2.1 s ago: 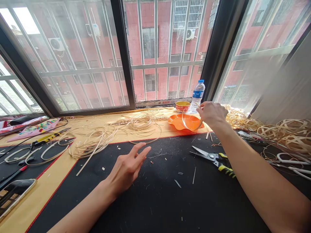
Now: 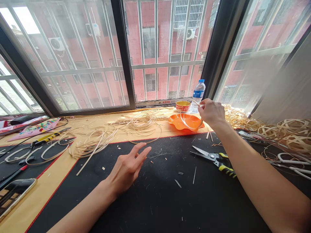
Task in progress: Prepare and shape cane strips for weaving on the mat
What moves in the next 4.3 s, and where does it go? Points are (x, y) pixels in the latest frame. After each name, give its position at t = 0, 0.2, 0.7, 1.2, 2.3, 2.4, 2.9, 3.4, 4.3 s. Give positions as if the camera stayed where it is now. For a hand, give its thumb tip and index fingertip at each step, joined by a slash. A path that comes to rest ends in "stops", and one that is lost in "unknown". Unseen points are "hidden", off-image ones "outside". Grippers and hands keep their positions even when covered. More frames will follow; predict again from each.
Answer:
bundle of curved cane strips: (186, 126) (187, 125) (179, 114) (180, 116) (189, 117) (189, 122) (202, 129) (177, 124) (151, 158)
left hand: (142, 158)/(151, 149) (142, 158)/(150, 149) (142, 158)/(151, 149) (142, 158)/(151, 150) (141, 161)/(152, 153) (141, 162)/(152, 156) (141, 163)/(147, 161) (144, 163)/(150, 156) (133, 159)/(147, 154)
right hand: (199, 108)/(200, 105) (199, 107)/(198, 104) (189, 107)/(179, 110) (188, 110)/(178, 115) (197, 101)/(186, 102) (198, 103)/(188, 105) (206, 104)/(200, 99) (174, 122)/(178, 117) (191, 134)/(157, 137)

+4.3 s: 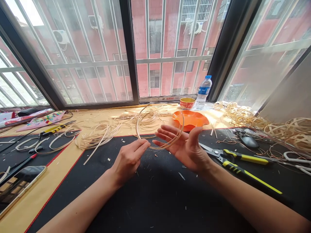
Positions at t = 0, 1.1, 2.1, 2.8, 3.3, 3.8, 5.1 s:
bundle of curved cane strips: (158, 148) (159, 156) (154, 162) (155, 162) (154, 162) (154, 161) (155, 159)
left hand: (139, 149)/(153, 145) (149, 147)/(155, 140) (159, 151)/(153, 157) (159, 151)/(152, 156) (160, 153)/(152, 157) (160, 153)/(151, 156) (158, 148)/(151, 152)
right hand: (201, 124)/(165, 128) (154, 152)/(158, 157) (151, 160)/(157, 163) (150, 162)/(157, 166) (148, 166)/(158, 167) (149, 164)/(156, 167) (151, 158)/(155, 161)

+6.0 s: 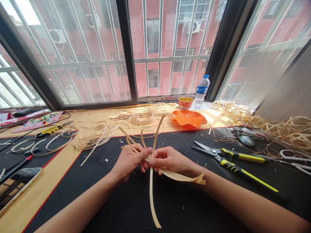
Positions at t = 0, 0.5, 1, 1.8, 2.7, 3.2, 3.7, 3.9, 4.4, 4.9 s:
left hand: (156, 149)/(148, 158) (159, 160)/(156, 155) (158, 159)/(156, 156) (154, 149)/(150, 157) (157, 150)/(148, 159) (157, 150)/(148, 158) (160, 158)/(152, 159) (159, 160)/(154, 158) (157, 151)/(154, 153) (156, 149)/(156, 154)
right hand: (147, 162)/(153, 166) (151, 157)/(155, 157) (151, 160)/(154, 158) (151, 156)/(155, 153) (150, 158)/(154, 159) (151, 157)/(154, 158) (153, 159)/(154, 156) (153, 159)/(156, 158) (153, 160)/(154, 163) (153, 158)/(152, 157)

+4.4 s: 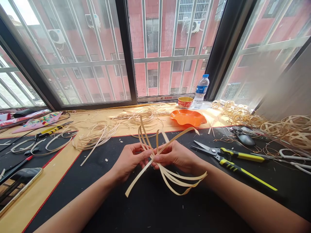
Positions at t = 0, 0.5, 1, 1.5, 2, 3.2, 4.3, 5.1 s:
bundle of curved cane strips: (155, 157) (153, 156) (153, 158) (154, 159) (154, 161) (150, 163) (154, 167) (152, 164)
left hand: (156, 151)/(154, 153) (155, 148)/(156, 153) (155, 150)/(155, 153) (157, 154)/(156, 156) (159, 154)/(154, 159) (157, 151)/(152, 154) (160, 157)/(152, 159) (159, 155)/(149, 158)
right hand: (152, 160)/(153, 162) (152, 158)/(152, 157) (151, 160)/(155, 156) (151, 167)/(158, 159) (150, 166)/(157, 157) (154, 149)/(153, 144) (149, 164)/(152, 164) (149, 163)/(150, 164)

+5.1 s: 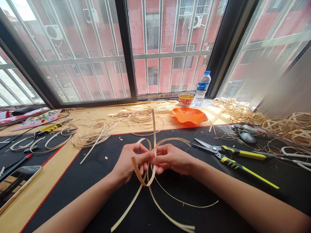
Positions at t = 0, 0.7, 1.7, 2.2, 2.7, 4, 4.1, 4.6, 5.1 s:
bundle of curved cane strips: (152, 162) (153, 152) (153, 128) (160, 134) (154, 133) stops
single cane strip: hidden hidden (207, 116) (192, 115) (165, 141) (160, 146) (157, 150) (139, 139) (144, 146)
left hand: (159, 153)/(149, 156) (160, 153)/(158, 154) (142, 144)/(144, 141) (142, 143)/(146, 144) (143, 138)/(145, 136) (147, 141)/(146, 139) (154, 146)/(152, 146) (144, 141)/(139, 140) (149, 144)/(144, 143)
right hand: (149, 161)/(150, 162) (157, 140)/(159, 142) (183, 117)/(182, 121) (185, 116)/(182, 118) (168, 128)/(168, 125) (158, 141)/(161, 146) (155, 142)/(160, 148) (167, 135)/(164, 135) (161, 128)/(159, 127)

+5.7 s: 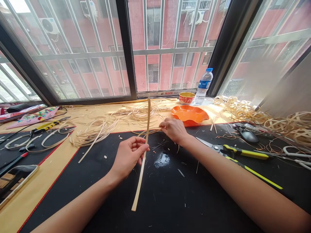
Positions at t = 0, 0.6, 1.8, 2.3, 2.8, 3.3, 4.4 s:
single cane strip: (145, 150) (134, 139) (162, 170) (163, 171) (168, 173) (162, 174) hidden
single cane strip: hidden (169, 113) (170, 172) (173, 172) (181, 128) (177, 133) (186, 164)
left hand: (152, 145)/(147, 144) (139, 132)/(134, 131) (161, 171)/(158, 173) (164, 190)/(167, 168) (172, 175)/(168, 163) (167, 183)/(165, 181) (196, 206)/(193, 199)
right hand: (161, 128)/(160, 129) (165, 117)/(169, 118) (174, 178)/(170, 175) (175, 178)/(172, 175) (178, 128)/(179, 129) (176, 133)/(176, 133) (176, 151)/(170, 146)

